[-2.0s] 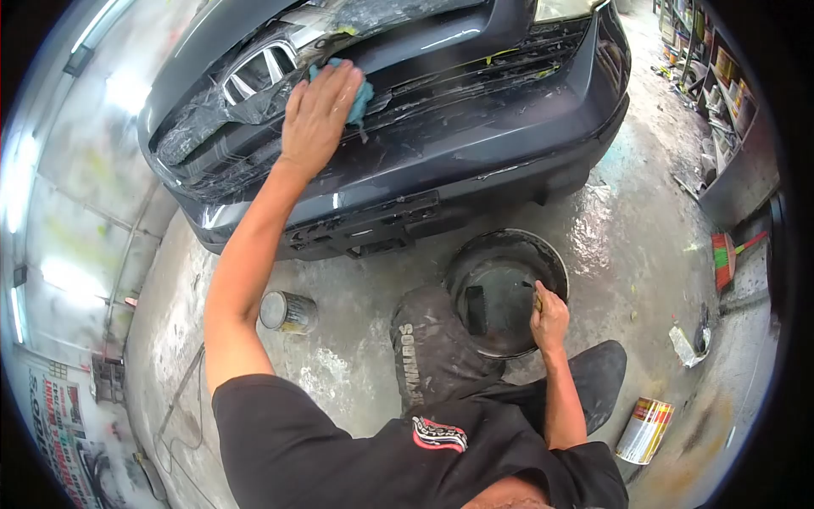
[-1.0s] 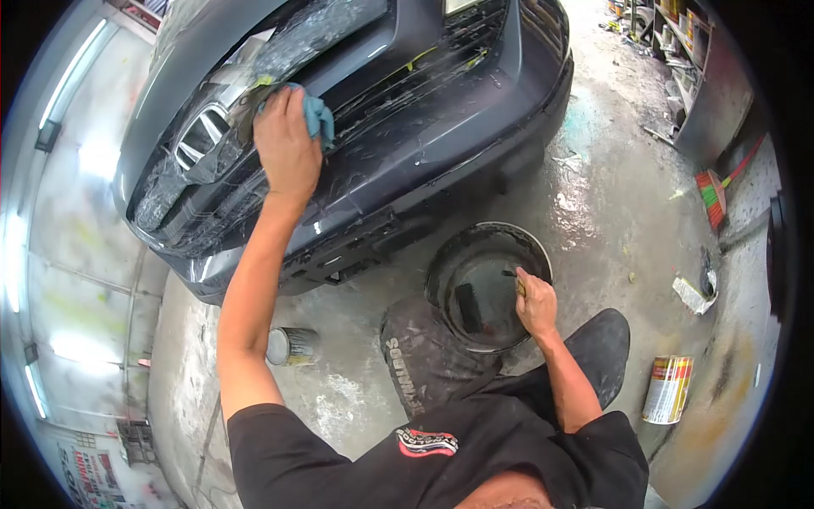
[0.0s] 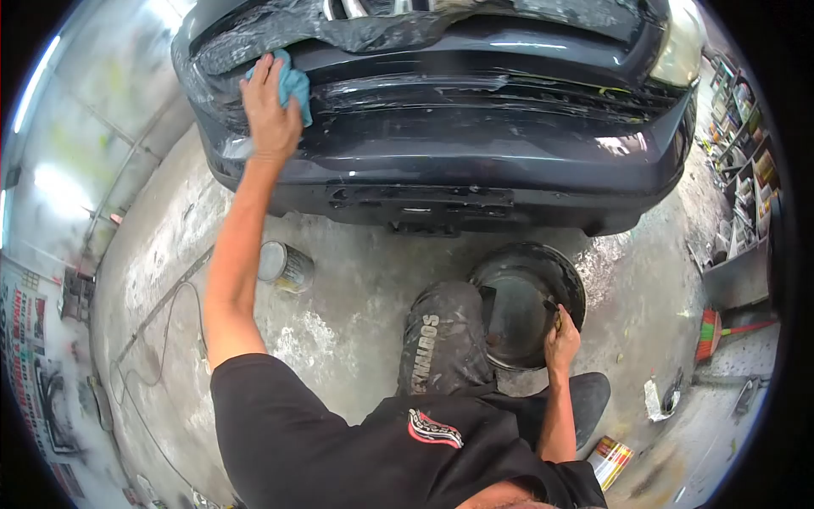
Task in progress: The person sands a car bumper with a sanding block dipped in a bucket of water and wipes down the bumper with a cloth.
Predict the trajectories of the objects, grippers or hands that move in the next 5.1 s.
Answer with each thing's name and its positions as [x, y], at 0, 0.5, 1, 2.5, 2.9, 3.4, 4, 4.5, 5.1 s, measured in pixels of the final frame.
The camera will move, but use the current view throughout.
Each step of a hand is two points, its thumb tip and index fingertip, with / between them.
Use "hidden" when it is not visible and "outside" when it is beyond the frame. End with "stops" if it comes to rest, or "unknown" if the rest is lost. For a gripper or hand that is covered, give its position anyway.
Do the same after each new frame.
blue cloth: [290, 84] [254, 100] [241, 100] [589, 81] [658, 155] [668, 141] [613, 157] [364, 141] [383, 150]
yellow and grey sanding block: [556, 318] [554, 319] [555, 317] [555, 319] [559, 321] [561, 319] [553, 320] [551, 319] [536, 315]
left hand: [290, 95]/[280, 61] [249, 96]/[237, 75] [212, 89]/[201, 85] [608, 89]/[553, 65] [671, 167]/[668, 133] [674, 158]/[682, 128] [616, 173]/[618, 137] [362, 145]/[357, 117] [398, 165]/[385, 120]
right hand: [558, 325]/[561, 306] [557, 324]/[559, 307] [557, 322]/[560, 307] [554, 325]/[563, 311] [557, 325]/[567, 312] [560, 323]/[570, 309] [552, 326]/[561, 309] [550, 326]/[558, 309] [536, 317]/[539, 316]

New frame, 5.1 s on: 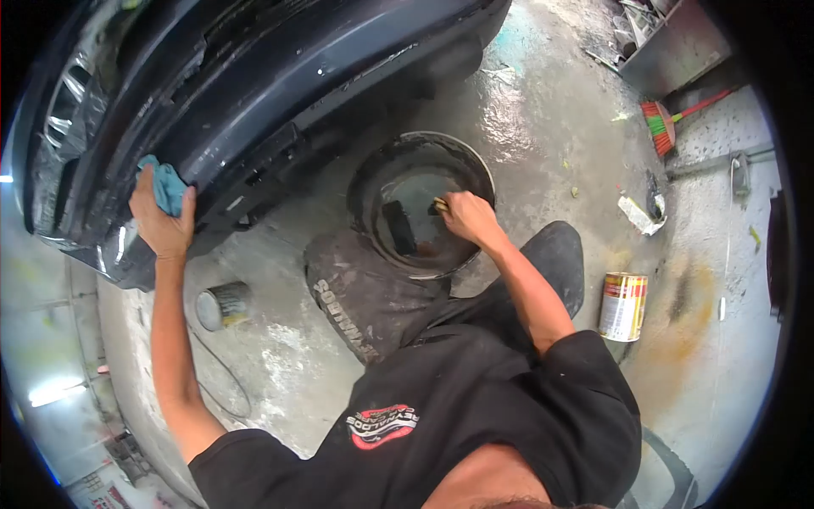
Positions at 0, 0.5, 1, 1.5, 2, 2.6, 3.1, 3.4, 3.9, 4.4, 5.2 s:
blue cloth: [165, 186] [165, 182] [164, 181] [161, 182] [176, 160] [238, 78] [237, 81] [237, 81] [235, 87] [233, 83] [228, 70]
yellow and grey sanding block: [440, 206] [430, 191] [408, 225] [412, 211] [446, 183] [459, 7] [402, 2] [334, 32] [357, 25] [366, 12] outside
left hand: [188, 185]/[148, 164] [177, 182]/[156, 165] [171, 185]/[150, 164] [173, 186]/[146, 165] [188, 166]/[169, 140] [248, 90]/[238, 58] [247, 94]/[235, 60] [245, 94]/[233, 59] [243, 100]/[231, 66] [241, 90]/[226, 63] [236, 71]/[222, 48]
right hand: [441, 209]/[445, 205] [437, 195]/[439, 193] [426, 221]/[424, 210] [427, 222]/[426, 218] [455, 173]/[456, 169] [463, 21]/outside [421, 38]/outside [343, 69]/[309, 37] [383, 60]/[335, 26] [373, 41]/[341, 13] [409, 3]/outside

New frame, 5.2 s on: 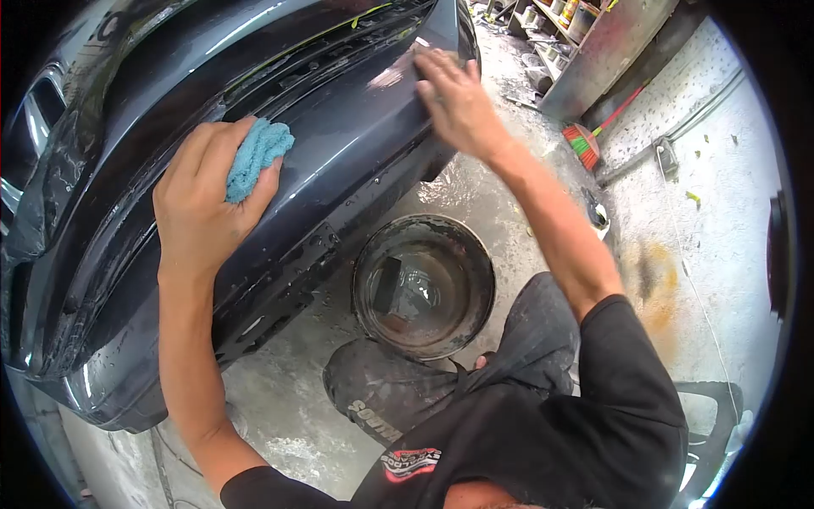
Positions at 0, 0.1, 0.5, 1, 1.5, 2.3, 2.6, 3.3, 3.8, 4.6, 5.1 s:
yellow and grey sanding block: [436, 76] [375, 113] [384, 104] [445, 80] [437, 92] [441, 93] [450, 91] [440, 94] [336, 180] [345, 178] [396, 146]
left hand: [266, 158]/[252, 122] [264, 158]/[252, 121] [262, 161]/[253, 123] [264, 166]/[251, 130] [261, 169]/[244, 136] [269, 168]/[251, 137] [268, 170]/[251, 138] [263, 169]/[245, 139] [262, 164]/[248, 128] [256, 171]/[249, 132] [265, 172]/[252, 135]
right hand: [425, 87]/[419, 58] [354, 152]/[341, 120] [364, 140]/[351, 112] [470, 110]/[426, 61] [434, 101]/[407, 68] [437, 101]/[417, 65] [441, 115]/[420, 76] [445, 107]/[411, 76] [358, 188]/[309, 172] [353, 197]/[315, 172] [407, 150]/[365, 130]

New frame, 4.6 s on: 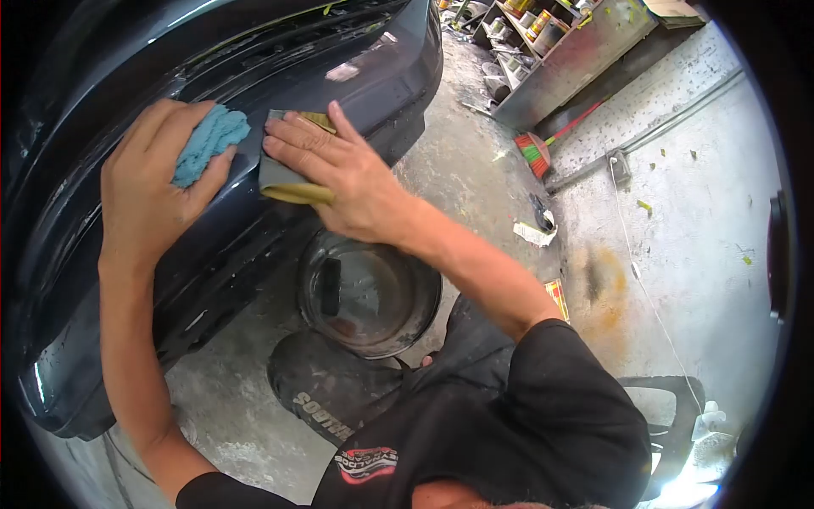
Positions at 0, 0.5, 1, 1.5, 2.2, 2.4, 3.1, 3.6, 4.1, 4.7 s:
blue cloth: [210, 143] [212, 143] [214, 142] [208, 137] [209, 144] [212, 142] [186, 126] [192, 126] [200, 129] [203, 124]
yellow and grey sanding block: [296, 160] [350, 133] [406, 63] [355, 106] [326, 128] [404, 62] [275, 159] [351, 103] [377, 86] [371, 105]
left hand: [211, 145]/[210, 104] [219, 147]/[212, 107] [214, 143]/[209, 105] [214, 142]/[208, 101] [215, 145]/[208, 106] [215, 145]/[210, 106] [178, 122]/[212, 57] [177, 128]/[200, 65] [180, 137]/[201, 76] [185, 129]/[205, 70]
right hand: [303, 181]/[268, 152] [360, 139]/[321, 115] [408, 69]/[390, 46] [357, 114]/[330, 87] [341, 134]/[311, 108] [395, 71]/[383, 44] [284, 187]/[251, 169] [347, 111]/[319, 92] [370, 97]/[352, 73] [355, 110]/[339, 82]

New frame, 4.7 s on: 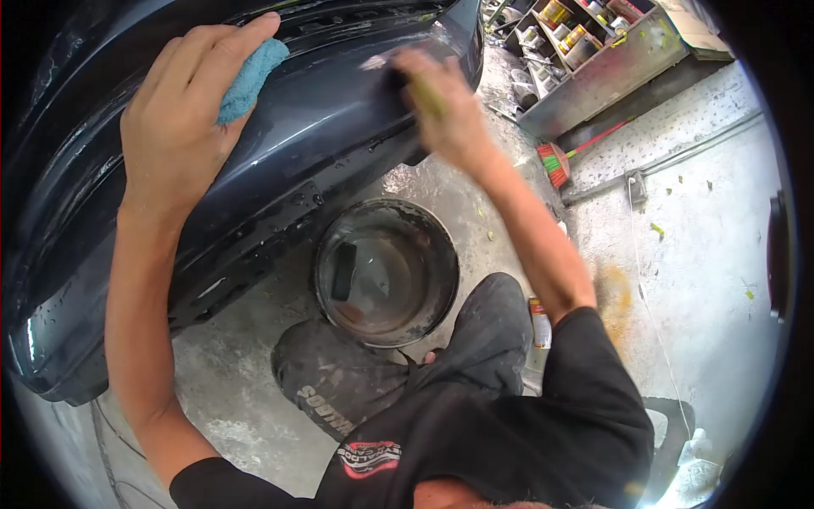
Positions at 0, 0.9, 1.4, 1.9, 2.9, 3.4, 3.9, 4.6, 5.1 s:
yellow and grey sanding block: [421, 92] [407, 99] [402, 121] [472, 65] [457, 50] [472, 68] [423, 80] [457, 52] [451, 50]
left hand: [229, 83]/[267, 21] [226, 88]/[268, 24] [220, 91]/[267, 26] [218, 88]/[268, 27] [229, 89]/[279, 25] [224, 87]/[273, 24] [220, 87]/[270, 21] [221, 89]/[267, 23] [213, 91]/[262, 20]
right hand: [404, 94]/[392, 64] [394, 107]/[382, 78] [397, 121]/[381, 87] [460, 67]/[455, 41] [446, 53]/[441, 24] [460, 72]/[451, 42] [414, 86]/[401, 49] [453, 59]/[442, 32] [443, 55]/[429, 29]

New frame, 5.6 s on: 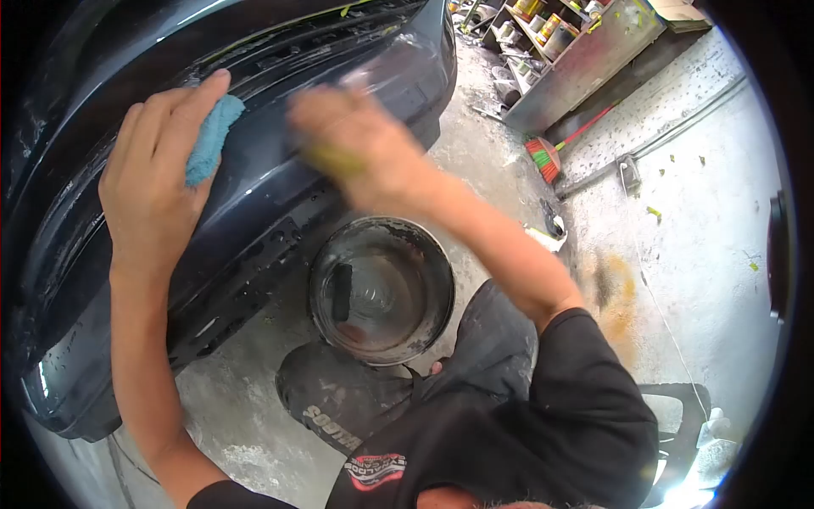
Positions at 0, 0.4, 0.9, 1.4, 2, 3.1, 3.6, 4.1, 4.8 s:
blue cloth: [214, 137] [214, 141] [212, 137] [206, 138] [213, 136] [209, 140] [211, 136] [308, 104] [463, 186]
yellow and grey sanding block: [329, 146] [355, 111] [298, 162] [269, 193] [406, 97] [412, 107] [428, 76] [431, 271] [443, 267]
left hand: [193, 144]/[219, 78] [195, 147]/[216, 87] [190, 139]/[218, 76] [190, 141]/[221, 76] [194, 138]/[227, 76] [191, 141]/[224, 79] [213, 131]/[228, 71] [309, 110]/[308, 79] [461, 190]/[466, 172]
right hand: [331, 160]/[293, 127] [348, 122]/[318, 98] [307, 177]/[266, 156] [303, 193]/[262, 174] [388, 104]/[368, 88] [400, 111]/[379, 81] [434, 88]/[422, 55] [434, 278]/[423, 254] [438, 269]/[434, 252]

